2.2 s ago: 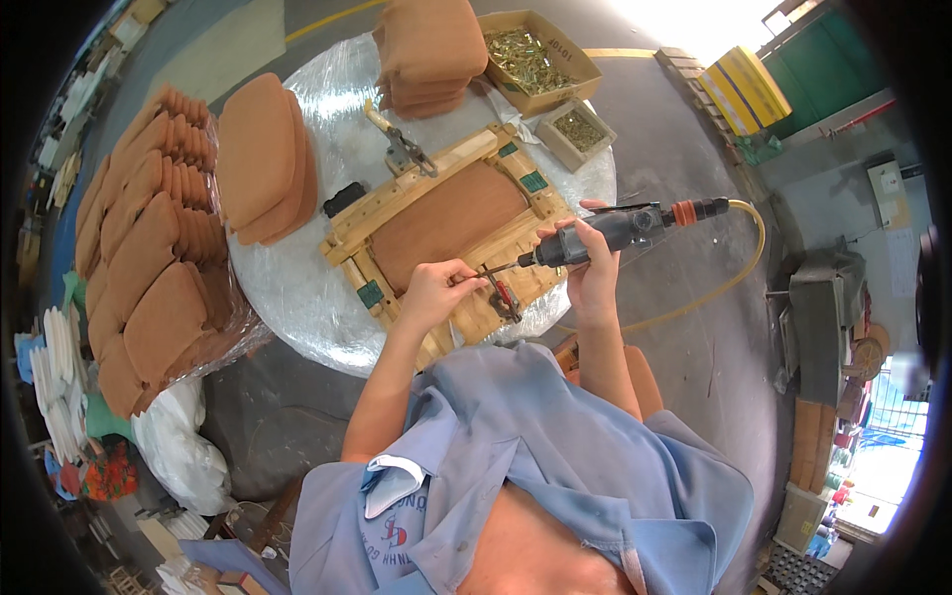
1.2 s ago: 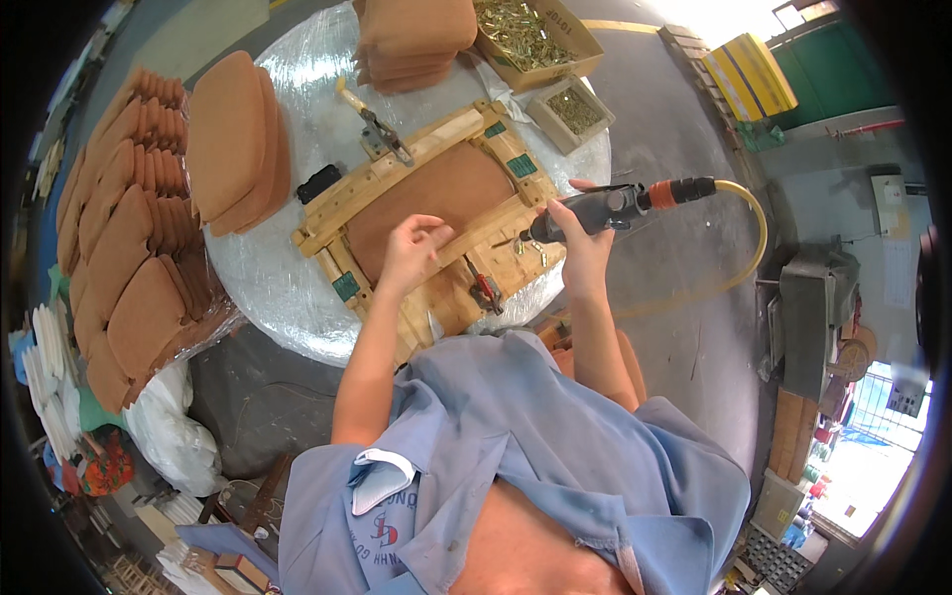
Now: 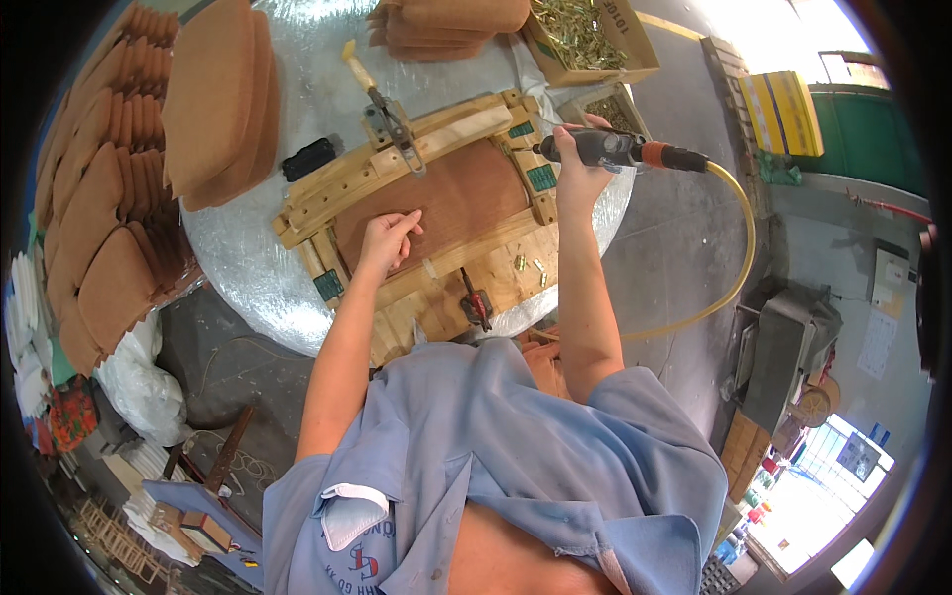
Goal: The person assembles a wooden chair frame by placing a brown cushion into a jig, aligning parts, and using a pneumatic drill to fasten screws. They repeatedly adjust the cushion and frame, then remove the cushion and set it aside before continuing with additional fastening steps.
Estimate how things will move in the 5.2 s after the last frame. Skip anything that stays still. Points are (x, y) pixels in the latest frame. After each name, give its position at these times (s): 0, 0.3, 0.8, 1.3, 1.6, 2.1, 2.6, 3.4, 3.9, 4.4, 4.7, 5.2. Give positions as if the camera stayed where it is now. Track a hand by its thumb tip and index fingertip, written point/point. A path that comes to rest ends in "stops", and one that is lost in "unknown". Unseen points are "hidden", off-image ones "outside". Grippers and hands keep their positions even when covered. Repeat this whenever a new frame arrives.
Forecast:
black and orange pneumatic screwdriver: (616, 149) (606, 142) (609, 144) (591, 116) (591, 115) (628, 320) (637, 371) (615, 317) (406, 211) (374, 191) stops
left hand: (418, 211)/(416, 233) (418, 212)/(417, 234) (420, 213)/(418, 234) (421, 214)/(419, 235) (414, 208)/(420, 227) (359, 227)/(432, 218) (395, 264)/(449, 260) (414, 295)/(428, 291) (359, 246)/(347, 232) (365, 248)/(350, 234) stops
right hand: (558, 129)/(587, 117) (551, 128)/(578, 114) (554, 128)/(581, 115) (533, 123)/(555, 107) (540, 127)/(569, 105) (565, 304)/(598, 258) (587, 357)/(624, 308) (553, 309)/(583, 254) (336, 235)/(353, 187) (326, 220)/(333, 180) stops

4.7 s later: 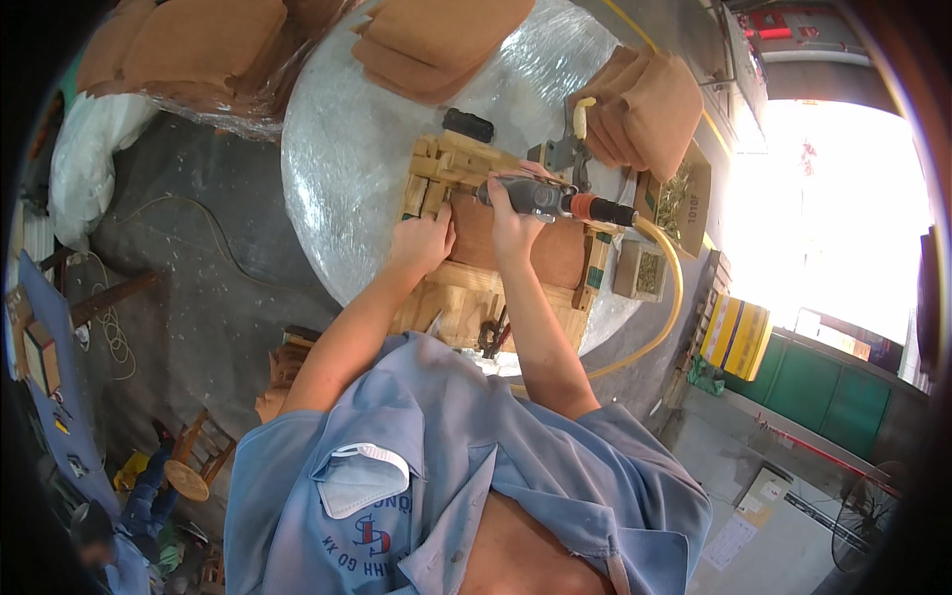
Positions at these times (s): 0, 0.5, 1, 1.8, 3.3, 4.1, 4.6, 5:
black and orange pneumatic screwdriver: (547, 199) (546, 203) (525, 174) (602, 305) (586, 349) (608, 315) (553, 214) (542, 206)
left hand: (450, 227)/(444, 205) (450, 227)/(443, 207) (450, 227)/(445, 208) (376, 193)/(416, 192) (435, 245)/(439, 253) (434, 228)/(437, 226) (442, 219)/(405, 187) (442, 220)/(403, 188)
right hand: (492, 182)/(526, 166) (492, 183)/(524, 167) (467, 174)/(490, 154) (555, 277)/(586, 253) (541, 322)/(579, 303) (567, 288)/(597, 268) (500, 194)/(533, 178) (490, 189)/(522, 172)

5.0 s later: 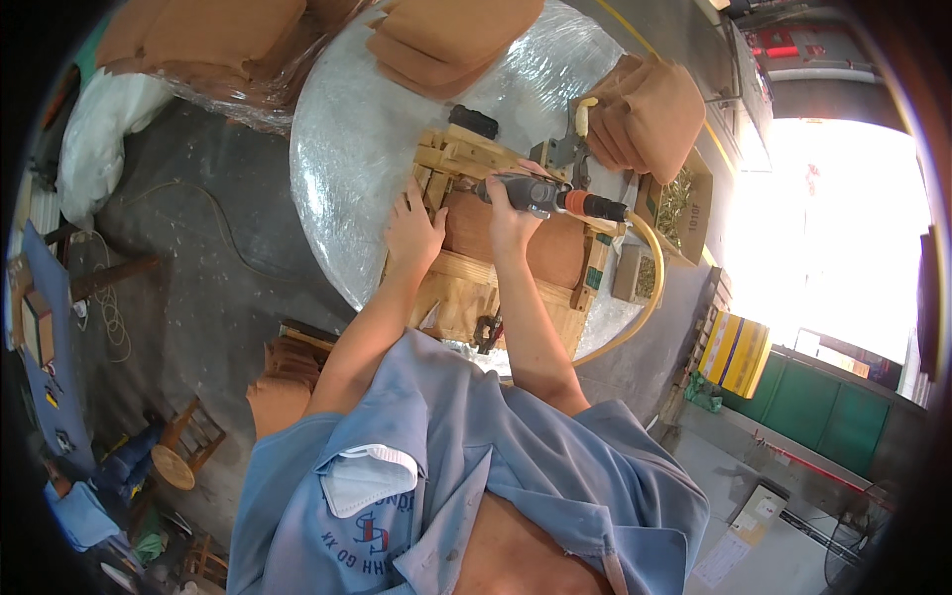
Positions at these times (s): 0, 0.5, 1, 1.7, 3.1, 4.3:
black and orange pneumatic screwdriver: (541, 196) (545, 199) (535, 179) (507, 148) (612, 273) (617, 298)
left hand: (443, 212)/(407, 179) (444, 212)/(408, 178) (444, 212)/(409, 177) (443, 211)/(407, 178) (428, 196)/(388, 175) (427, 194)/(388, 172)
right hand: (491, 178)/(523, 163) (494, 179)/(526, 164) (482, 172)/(511, 153) (463, 163)/(485, 139) (614, 289)/(596, 274) (555, 237)/(543, 235)

